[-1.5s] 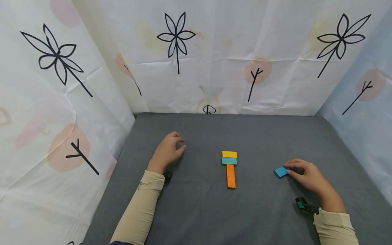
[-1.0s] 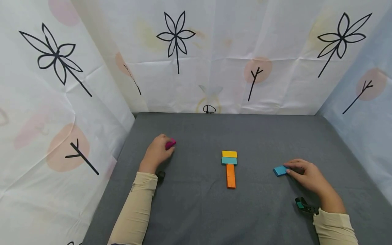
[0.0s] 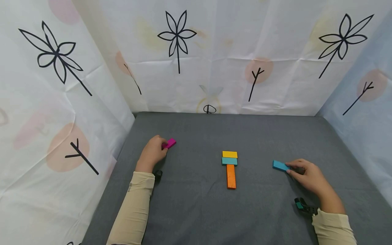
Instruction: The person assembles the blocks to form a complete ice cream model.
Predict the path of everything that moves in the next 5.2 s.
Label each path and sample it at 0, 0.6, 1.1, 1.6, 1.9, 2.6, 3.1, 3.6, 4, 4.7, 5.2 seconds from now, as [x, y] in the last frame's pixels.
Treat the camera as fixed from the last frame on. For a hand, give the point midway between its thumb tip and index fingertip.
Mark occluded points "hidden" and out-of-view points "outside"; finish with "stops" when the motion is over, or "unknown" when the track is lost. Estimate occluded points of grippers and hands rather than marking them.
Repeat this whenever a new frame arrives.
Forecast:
blue block: [281, 166] [276, 158] [268, 152] [259, 147] [253, 145] [242, 145] [237, 144] [234, 145] [230, 145] [229, 148] [229, 148]
right hand: [287, 170] [282, 162] [273, 155] [264, 150] [258, 148] [247, 146] [242, 146] [239, 146] [236, 146] [234, 148] [234, 149]

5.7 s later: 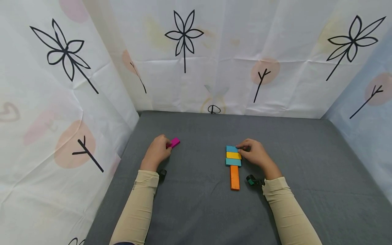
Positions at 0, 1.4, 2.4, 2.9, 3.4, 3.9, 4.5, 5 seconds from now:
magenta block: [175, 143] [179, 143] [192, 141] [201, 140] [208, 138] [218, 138] [225, 137] [228, 138]
left hand: [170, 147] [174, 147] [189, 145] [197, 143] [205, 142] [214, 141] [221, 142] [223, 142]
right hand: [238, 150] [245, 149] [248, 149] stops

